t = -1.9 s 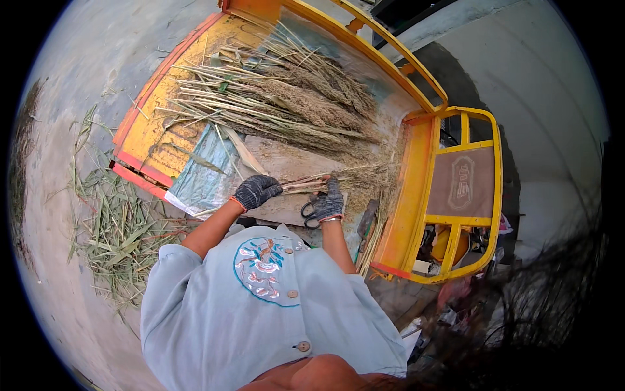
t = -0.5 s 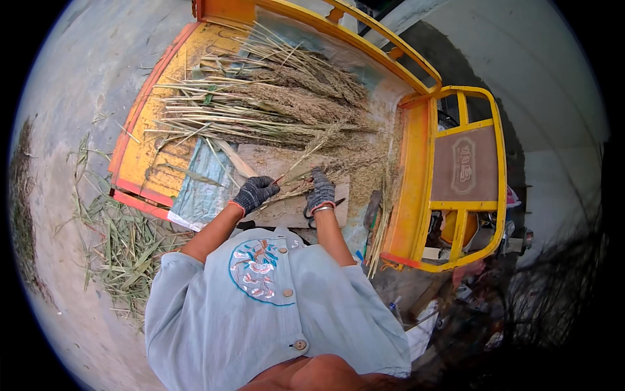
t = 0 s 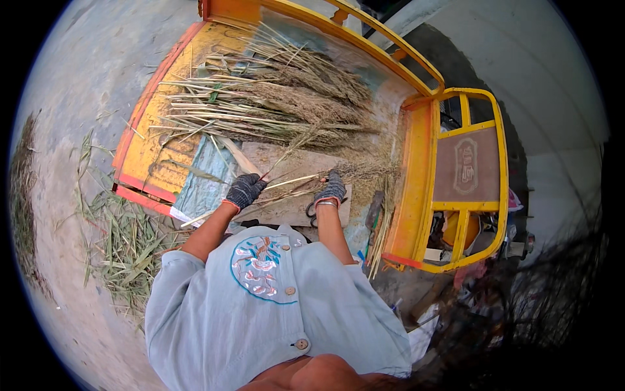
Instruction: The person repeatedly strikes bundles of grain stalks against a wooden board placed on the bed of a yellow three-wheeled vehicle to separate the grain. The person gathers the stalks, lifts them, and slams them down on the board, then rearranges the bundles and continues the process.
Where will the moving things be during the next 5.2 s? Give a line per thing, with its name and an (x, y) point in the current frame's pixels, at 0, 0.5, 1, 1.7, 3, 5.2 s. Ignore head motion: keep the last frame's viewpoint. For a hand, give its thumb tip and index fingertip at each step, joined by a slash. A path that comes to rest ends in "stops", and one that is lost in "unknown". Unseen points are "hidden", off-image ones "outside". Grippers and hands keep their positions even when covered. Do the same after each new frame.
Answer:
small bundle of grain stalks: (317, 177) (317, 184) (321, 176) (334, 184) (345, 204) (342, 195)
left hand: (266, 184)/(260, 189) (228, 174)/(225, 170) (296, 177)/(290, 174) (209, 175)/(201, 164) (220, 207)/(214, 205) (272, 202)/(270, 206)
right hand: (332, 169)/(323, 177) (351, 166)/(344, 167) (341, 158)/(337, 167) (366, 168)/(360, 174) (379, 190)/(374, 190) (375, 181)/(369, 183)

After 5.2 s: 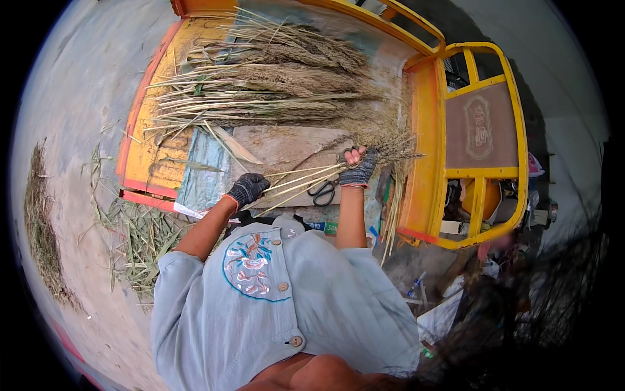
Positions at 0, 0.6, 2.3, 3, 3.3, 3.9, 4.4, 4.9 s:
small bundle of grain stalks: (337, 169) (367, 189) (314, 163) (347, 146) (351, 144) (406, 178) (399, 184) (398, 183)
left hand: (265, 185)/(264, 190) (293, 162)/(290, 160) (243, 177)/(239, 180) (307, 173)/(301, 164) (333, 169)/(330, 161) (224, 191)/(219, 191) (234, 205)/(230, 206) (237, 177)/(229, 176)
right hand: (372, 150)/(365, 153) (397, 176)/(392, 180) (347, 147)/(341, 149) (346, 144)/(353, 142) (322, 152)/(323, 152) (399, 193)/(404, 198) (395, 201)/(402, 205) (380, 216)/(382, 218)

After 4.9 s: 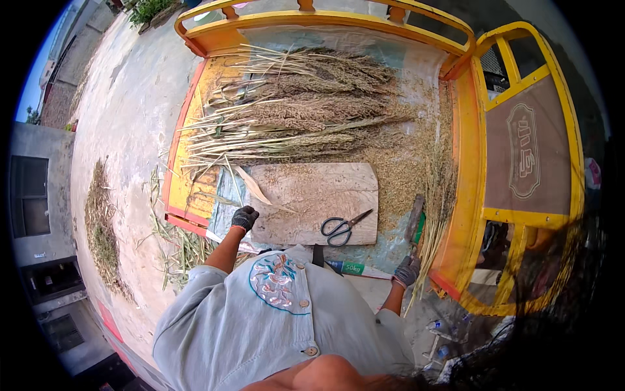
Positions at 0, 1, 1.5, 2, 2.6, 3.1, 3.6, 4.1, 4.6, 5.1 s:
bundle of long grain stalks: hidden (272, 151) (277, 130) (262, 170) (257, 176) (254, 168) (290, 172) (332, 187) (294, 177) (312, 191)
left hand: (258, 213)/(253, 212) (259, 151)/(261, 150) (252, 179)/(252, 183) (242, 209)/(245, 211) (238, 213)/(238, 216) (226, 197)/(228, 188) (252, 206)/(249, 196) (189, 221)/(185, 219) (248, 213)/(246, 205) (215, 228)/(214, 220)
right hand: (409, 257)/(413, 258) (351, 290)/(357, 291) (334, 233)/(335, 235) (281, 184)/(285, 188) (322, 174)/(318, 178) (308, 162)/(302, 165) (303, 165)/(300, 170) (387, 169)/(379, 175) (327, 151)/(321, 156) (358, 156)/(348, 161)

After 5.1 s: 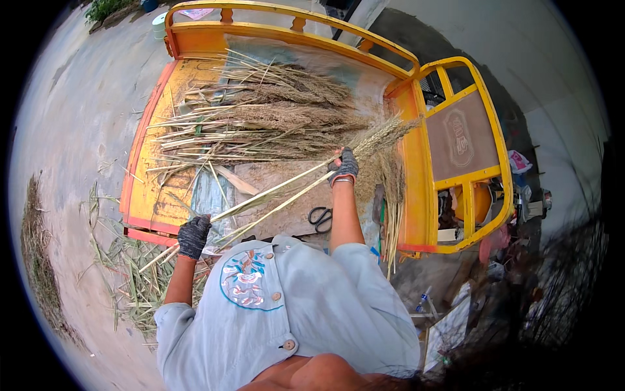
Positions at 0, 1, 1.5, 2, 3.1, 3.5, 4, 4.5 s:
bundle of long grain stalks: (317, 174) (307, 182) (310, 199) (318, 207) (321, 176) (314, 173) stops
left hand: (208, 225)/(206, 217) (281, 205)/(275, 200) (251, 163)/(249, 158) (251, 148)/(250, 143) (269, 190)/(266, 191) (285, 182)/(281, 183) (275, 191)/(269, 195) (283, 178)/(280, 184)
right hand: (349, 147)/(342, 151) (319, 162)/(316, 166) (321, 180)/(317, 181) (323, 189)/(318, 190) (325, 162)/(322, 171) (303, 170)/(300, 176) (307, 163)/(303, 163) (302, 163)/(299, 168)

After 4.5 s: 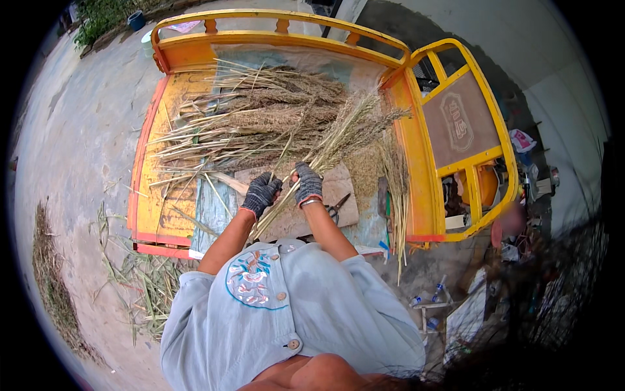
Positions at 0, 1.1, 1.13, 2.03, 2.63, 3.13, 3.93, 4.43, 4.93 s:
bundle of long grain stalks: (312, 168) (303, 172) (301, 172) (329, 177) (337, 184) (337, 194) (318, 171) (322, 178) (315, 169)
left hand: (280, 180)/(279, 187) (234, 195)/(230, 191) (241, 193)/(237, 189) (215, 245)/(213, 247) (217, 179)/(215, 178) (211, 175)/(210, 172) (264, 201)/(261, 196) (200, 197)/(195, 198) (265, 187)/(265, 189)
right hand: (299, 163)/(296, 169) (300, 153)/(301, 163) (297, 153)/(299, 164) (343, 155)/(342, 158) (359, 158)/(353, 164) (358, 170)/(354, 176) (325, 151)/(324, 160) (337, 156)/(334, 160) (315, 154)/(314, 157)

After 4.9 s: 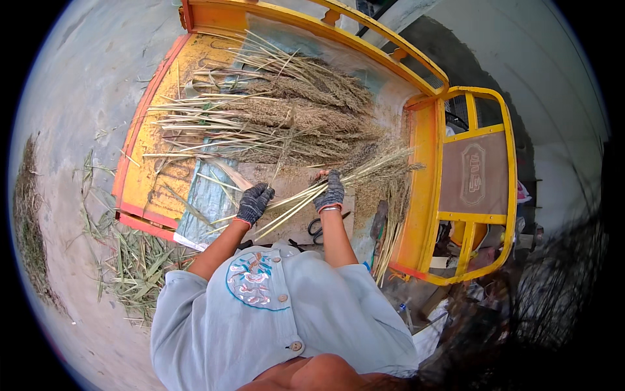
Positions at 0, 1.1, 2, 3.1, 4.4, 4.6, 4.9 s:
bundle of long grain stalks: (327, 186) (314, 191) (320, 180) (404, 216) (392, 222) stops
left hand: (271, 191)/(270, 193) (295, 202)/(294, 200) (240, 200)/(233, 189) (228, 241)/(221, 238) (220, 165)/(218, 161) (220, 158)/(219, 156) (216, 155)/(218, 152)
right hand: (331, 170)/(329, 173) (302, 190)/(302, 195) (322, 170)/(321, 170) (406, 210)/(410, 213) (372, 258)/(379, 256) (350, 278)/(358, 276) (347, 283)/(355, 280)

